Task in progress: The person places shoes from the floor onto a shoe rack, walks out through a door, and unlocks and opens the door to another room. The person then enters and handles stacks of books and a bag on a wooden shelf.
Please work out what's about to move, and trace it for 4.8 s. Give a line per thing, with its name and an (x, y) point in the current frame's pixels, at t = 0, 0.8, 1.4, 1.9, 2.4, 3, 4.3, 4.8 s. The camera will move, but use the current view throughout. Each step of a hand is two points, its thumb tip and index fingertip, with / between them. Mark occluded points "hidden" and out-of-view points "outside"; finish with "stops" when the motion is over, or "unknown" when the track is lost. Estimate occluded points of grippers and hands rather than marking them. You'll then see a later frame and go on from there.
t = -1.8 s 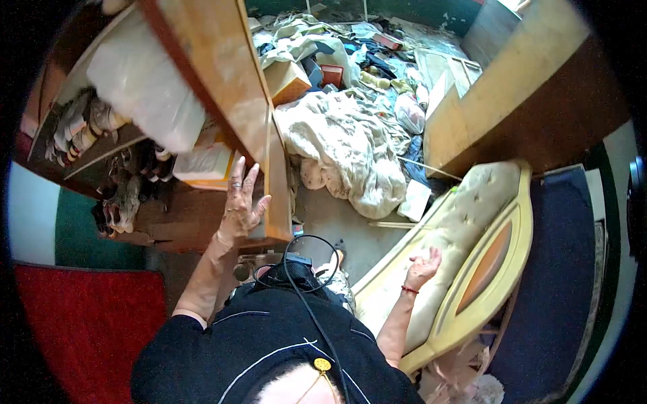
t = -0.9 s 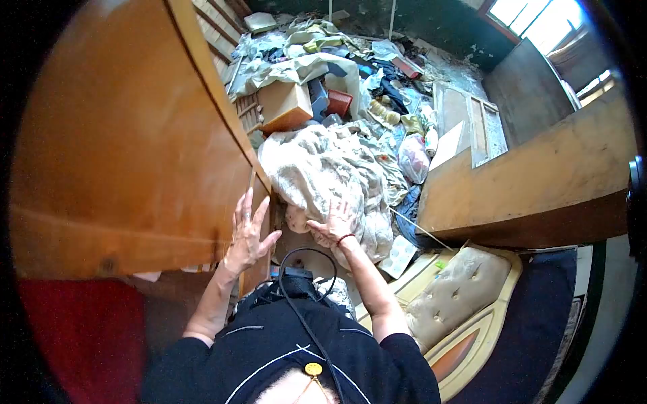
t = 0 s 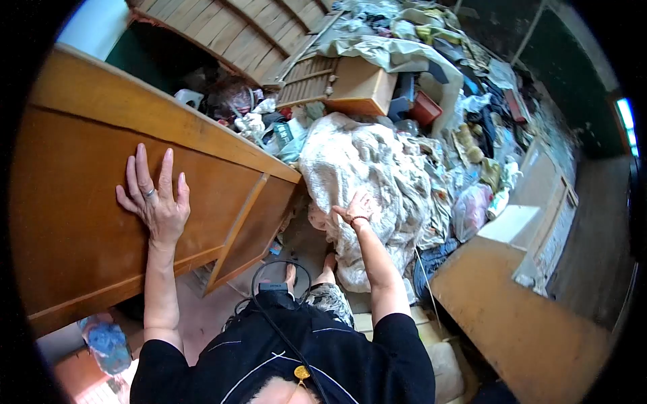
white crumpled blanket: (362, 187) (357, 178) (359, 175) (356, 177) (359, 194) (231, 325) hidden hidden
left hand: (178, 173)/(169, 149) (179, 169)/(163, 146) (179, 161)/(167, 137) (184, 162)/(168, 140) (188, 232)/(178, 211) (211, 352)/(197, 340) (135, 356)/(130, 355) (133, 370)/(133, 374)
right hand: (334, 209)/(361, 191) (322, 168)/(343, 159) (325, 179)/(342, 174) (360, 196)/(364, 200) (394, 246)/(391, 247) (207, 322)/(196, 305) (127, 334)/(115, 323) (123, 342)/(114, 333)

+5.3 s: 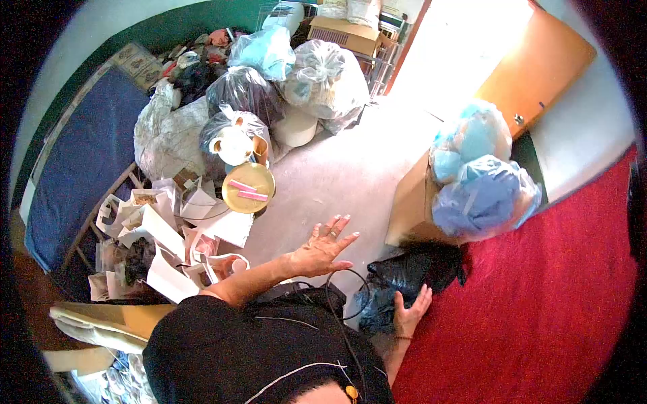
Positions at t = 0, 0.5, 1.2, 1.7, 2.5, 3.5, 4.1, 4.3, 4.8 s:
orange wooden door with silver knob: (536, 71) (536, 71) (536, 71) (536, 71) (536, 71) (511, 125) (502, 137) (500, 139) (491, 150)
left hand: (349, 267)/(354, 235) (356, 149)/(350, 133) (396, 84)/(390, 79) (388, 59)/(383, 53) (445, 57)/(449, 51) (460, 55)/(463, 54) unknown
right hand: (396, 294)/(426, 285) (378, 158)/(395, 140) (416, 100)/(424, 94) (409, 63)/(415, 57) (475, 75)/(489, 79) (508, 111)/(509, 113) unknown

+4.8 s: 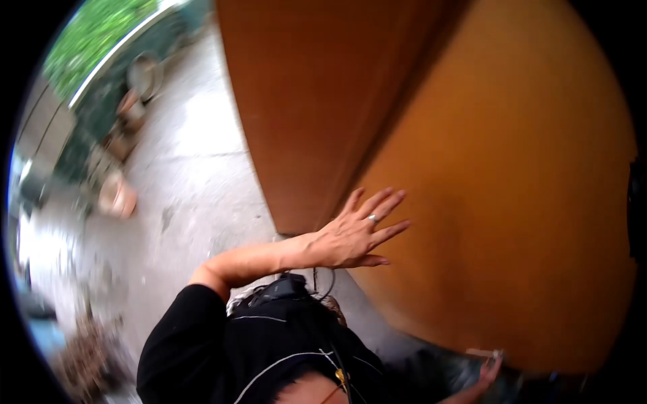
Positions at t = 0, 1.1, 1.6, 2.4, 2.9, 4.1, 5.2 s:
orange wooden door with silver knob: (500, 202) (495, 363) (476, 398) (476, 399) outside outside hidden
left hand: (385, 261)/(408, 219) (291, 400)/(317, 393) outside outside outside (119, 277)/(107, 241) (121, 68)/(115, 66)
right hand: (497, 357)/(500, 351) outside outside outside outside (139, 265)/(146, 228) (153, 39)/(167, 20)

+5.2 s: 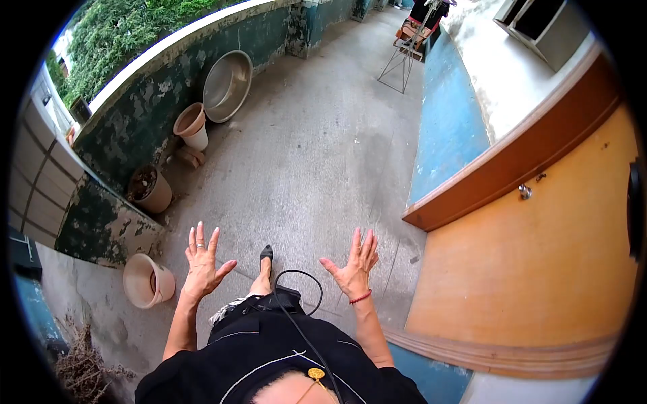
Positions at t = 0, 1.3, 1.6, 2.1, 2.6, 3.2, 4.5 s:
left hand: (236, 264)/(218, 230) (332, 32)/(326, 26) (357, 20)/(357, 16) (364, 11)/(363, 8) (367, 6)/(367, 4) (379, 2)/(379, 0) outside
right hand: (320, 246)/(357, 216) (358, 37)/(371, 34) (368, 28)/(380, 27) (373, 16)/(381, 15) (375, 8)/(382, 7) (385, 6)/(390, 5) outside

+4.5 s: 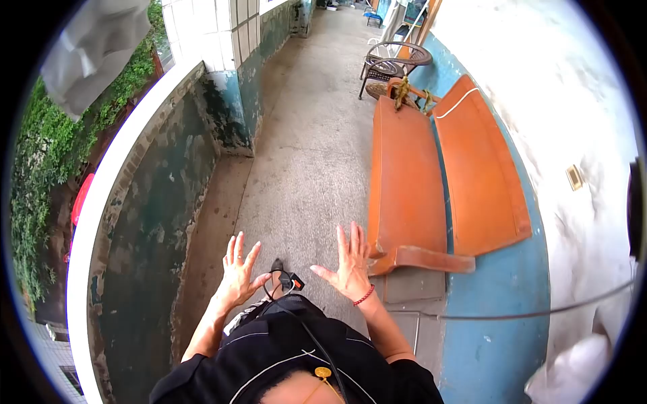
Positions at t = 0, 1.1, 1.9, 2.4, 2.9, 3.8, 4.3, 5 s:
small black device with cable: (291, 282) (291, 282) (291, 282) (291, 282) (325, 31) (332, 6) (335, 1) outside
left hand: (269, 276)/(258, 243) (310, 40)/(306, 33) (332, 23)/(330, 21) (333, 27)/(331, 27) (328, 21)/(327, 23) (327, 9)/(326, 10) (330, 3)/(329, 4) (347, 2)/(346, 2)
right hand: (314, 267)/(343, 226) (347, 45)/(359, 39) (353, 33)/(361, 32) (342, 38)/(344, 47) (325, 31)/(326, 32) (334, 5)/(333, 8) outside/(335, 2) outside/(348, 1)

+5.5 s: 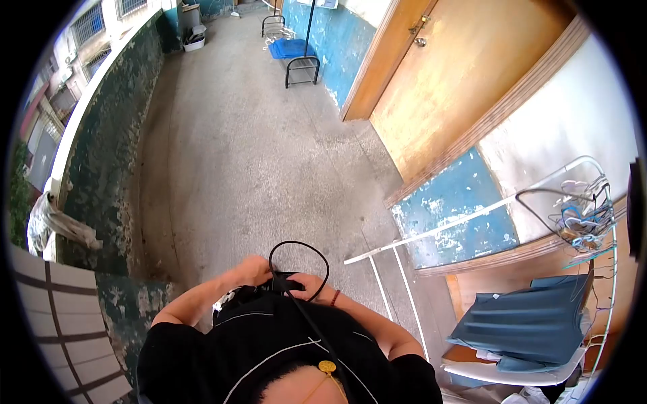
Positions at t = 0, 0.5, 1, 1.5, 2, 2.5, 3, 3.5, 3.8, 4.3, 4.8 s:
small black device with cable: (285, 283) (274, 200) hidden hidden hidden (387, 61) (395, 81) (394, 79) (390, 76) (391, 80) (392, 85)
left hand: (273, 275)/(268, 273) (263, 195)/(258, 194) (282, 123)/(281, 123) (321, 93)/(319, 94) (344, 75)/(343, 75) (381, 65)/(380, 65) (400, 62)/(399, 62) (399, 60)/(398, 60) (395, 59)/(394, 59) (398, 59)/(397, 59) (400, 57)/(399, 57)
right hand: (288, 295)/(287, 282) (279, 209)/(285, 200) (306, 129)/(311, 126) (341, 90)/(346, 96) (360, 76)/(360, 77) (388, 68)/(388, 67) (404, 66)/(406, 63) (405, 65)/(403, 65) (403, 64)/(400, 63) (401, 63)/(405, 63) (403, 62)/(406, 60)

